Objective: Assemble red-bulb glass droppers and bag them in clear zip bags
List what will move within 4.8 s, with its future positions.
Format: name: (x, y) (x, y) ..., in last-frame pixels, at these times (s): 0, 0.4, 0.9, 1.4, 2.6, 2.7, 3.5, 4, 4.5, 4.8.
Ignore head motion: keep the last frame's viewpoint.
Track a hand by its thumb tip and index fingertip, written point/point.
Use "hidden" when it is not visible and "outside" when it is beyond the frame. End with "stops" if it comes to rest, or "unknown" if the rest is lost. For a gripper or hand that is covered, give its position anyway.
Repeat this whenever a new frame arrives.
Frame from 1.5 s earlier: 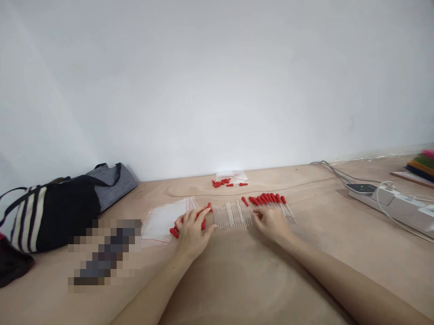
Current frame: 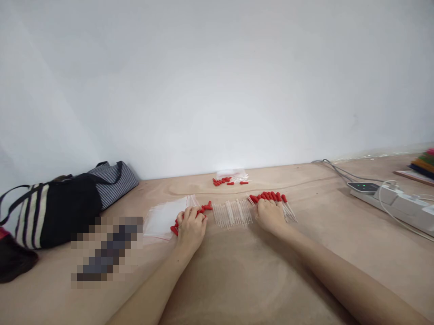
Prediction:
red rubber bulb: (201, 212) (230, 235) (227, 232) (225, 233) (230, 239) (229, 240) (249, 201) stops
clear glass dropper tube: hidden (250, 227) (245, 229) (239, 234) (240, 239) (240, 240) (257, 211) hidden hidden hidden
red rubber bulb: hidden hidden hidden hidden hidden hidden hidden (200, 211) (221, 227) (230, 242)
left hand: (205, 218)/(205, 222) (224, 234)/(228, 237) (228, 235)/(231, 237) (228, 234)/(230, 236) (233, 242)/(234, 245) (233, 243)/(235, 245) (203, 225)/(202, 219) (203, 219)/(200, 222) (219, 229)/(220, 231) (228, 245)/(232, 243)
right hand: (258, 208)/(260, 210) (262, 230)/(250, 224) (250, 231)/(242, 229) (245, 238)/(237, 238) (241, 239)/(242, 250) (241, 240)/(242, 250) (258, 212)/(253, 210) (253, 208)/(253, 209) (248, 209)/(249, 207) (256, 207)/(258, 214)

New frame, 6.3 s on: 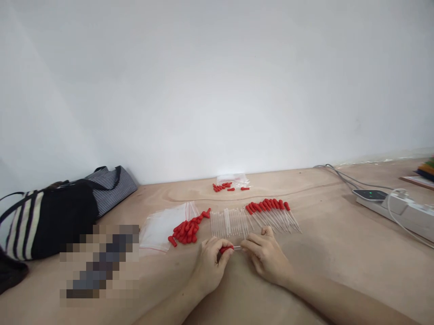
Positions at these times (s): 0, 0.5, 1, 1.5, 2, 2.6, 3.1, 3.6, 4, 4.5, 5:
red rubber bulb: (227, 248) (228, 251) (231, 244) (250, 210) stops
clear glass dropper tube: (239, 247) (240, 250) (243, 241) (258, 218) hidden hidden hidden hidden hidden hidden hidden
red rubber bulb: hidden hidden hidden hidden hidden (227, 255) (225, 253) (226, 250) stops
clear glass dropper tube: hidden hidden hidden hidden hidden (244, 226) (243, 251) (242, 249) (241, 247) stops
left hand: (231, 249)/(233, 254) (232, 254)/(234, 257) (230, 249)/(229, 236) (202, 227)/(201, 221) (204, 213)/(210, 214) (229, 265)/(233, 257) (227, 254)/(229, 256) (229, 253)/(230, 252) (231, 248)/(232, 243) (231, 246)/(234, 247) (231, 247)/(233, 249)
right hand: (251, 249)/(242, 253) (247, 249)/(241, 255) (247, 239)/(244, 244) (261, 217)/(258, 216) (251, 215)/(254, 218) (254, 229)/(254, 233) (250, 254)/(254, 250) (250, 248)/(251, 253) (248, 248)/(241, 250) (245, 248)/(235, 246) (247, 244)/(238, 248)

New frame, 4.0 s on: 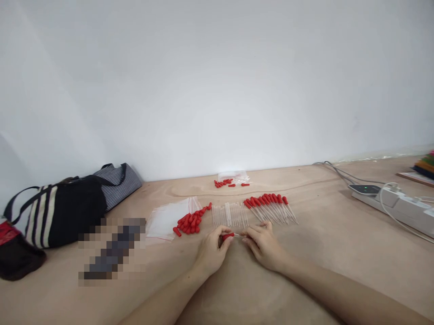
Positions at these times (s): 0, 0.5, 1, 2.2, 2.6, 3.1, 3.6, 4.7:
red rubber bulb: (228, 236) (227, 233) (227, 235) (247, 204) stops
clear glass dropper tube: (241, 236) (239, 234) (239, 234) (254, 212) hidden hidden hidden (254, 214)
clear glass dropper tube: hidden hidden hidden hidden hidden hidden (257, 212) (242, 236)
left hand: (231, 237)/(232, 234) (231, 235)/(234, 237) (232, 236)/(234, 238) (209, 222)/(208, 213) (205, 222)/(204, 215) (205, 211)/(202, 209) (222, 229)/(224, 230) (232, 239)/(235, 240)
right hand: (247, 237)/(241, 239) (245, 237)/(235, 236) (246, 234)/(238, 238) (254, 210)/(252, 210) (248, 206)/(249, 210) (245, 207)/(249, 211) (263, 217)/(252, 214) (247, 238)/(243, 242)

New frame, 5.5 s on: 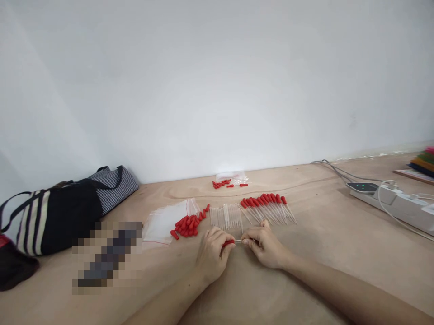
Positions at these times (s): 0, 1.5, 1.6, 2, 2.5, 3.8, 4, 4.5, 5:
red rubber bulb: (229, 242) (241, 204) stops
clear glass dropper tube: (240, 241) (248, 211) (247, 211) hidden hidden (250, 216) stops
red rubber bulb: hidden hidden hidden hidden (206, 201) (225, 238) (226, 241) stops
left hand: (233, 244)/(234, 246) (209, 226)/(206, 215) (205, 225)/(202, 216) (207, 208)/(205, 210) (208, 200)/(207, 205) (229, 239)/(232, 242) (229, 241)/(231, 244) (231, 243)/(233, 245) (232, 244)/(233, 245)
right hand: (245, 240)/(244, 249) (247, 208)/(248, 212) (246, 209)/(248, 212) (244, 209)/(247, 214) (247, 210)/(247, 211) (244, 241)/(242, 247) stops

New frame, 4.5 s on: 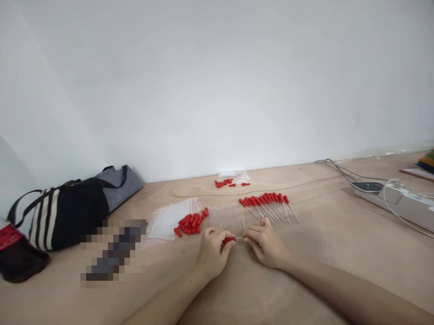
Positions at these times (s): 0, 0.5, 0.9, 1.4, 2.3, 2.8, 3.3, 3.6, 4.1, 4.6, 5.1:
red rubber bulb: (229, 239) (230, 239) (242, 209) (241, 202) stops
clear glass dropper tube: (241, 238) (241, 238) (251, 218) (248, 211) (249, 214) stops
red rubber bulb: hidden hidden hidden hidden hidden (227, 230) (230, 235) (230, 234) (229, 238) (231, 239) (232, 241)
clear glass dropper tube: hidden hidden hidden hidden hidden (256, 208) (244, 235) (243, 234) (242, 237) stops
left hand: (233, 241)/(235, 243) (234, 242)/(235, 242) (218, 228)/(217, 218) (202, 214)/(201, 215) (206, 208)/(204, 206) (224, 230)/(224, 235) (230, 239)/(233, 240) (230, 238)/(233, 238) (232, 240)/(235, 242) (234, 241)/(237, 244) (235, 243)/(238, 247)
right hand: (247, 238)/(243, 244) (246, 238)/(243, 244) (251, 218)/(248, 218) (246, 209)/(247, 212) (241, 214)/(241, 214) (257, 213)/(258, 218) (257, 237)/(244, 235) (254, 238)/(242, 236) (249, 237)/(243, 241) (250, 237)/(244, 241) (248, 238)/(244, 245)

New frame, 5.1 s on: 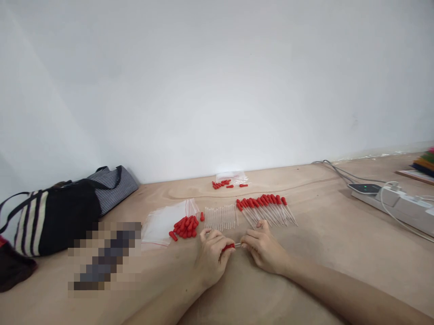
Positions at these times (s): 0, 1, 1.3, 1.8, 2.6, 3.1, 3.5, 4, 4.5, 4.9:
red rubber bulb: (229, 246) (255, 202) stops
clear glass dropper tube: (240, 245) (266, 210) (266, 209) hidden hidden hidden hidden hidden hidden hidden
clear glass dropper tube: hidden hidden hidden hidden (248, 211) (240, 238) (239, 239) (239, 243) (240, 244) (241, 248)
left hand: (232, 248)/(235, 251) (213, 232)/(213, 220) (200, 223)/(197, 218) (202, 212)/(198, 216) (231, 249)/(236, 249) (228, 244)/(230, 245) (228, 242)/(230, 244) (230, 244)/(232, 247) (233, 246)/(234, 251) (235, 250)/(235, 253)
right hand: (246, 242)/(242, 249) (264, 208)/(260, 211) (270, 208)/(267, 210) (240, 211)/(243, 214) (255, 220)/(247, 217) (250, 241)/(244, 244) (250, 242)/(244, 245) (248, 243)/(245, 248) (249, 243)/(246, 250) (247, 246)/(245, 253)

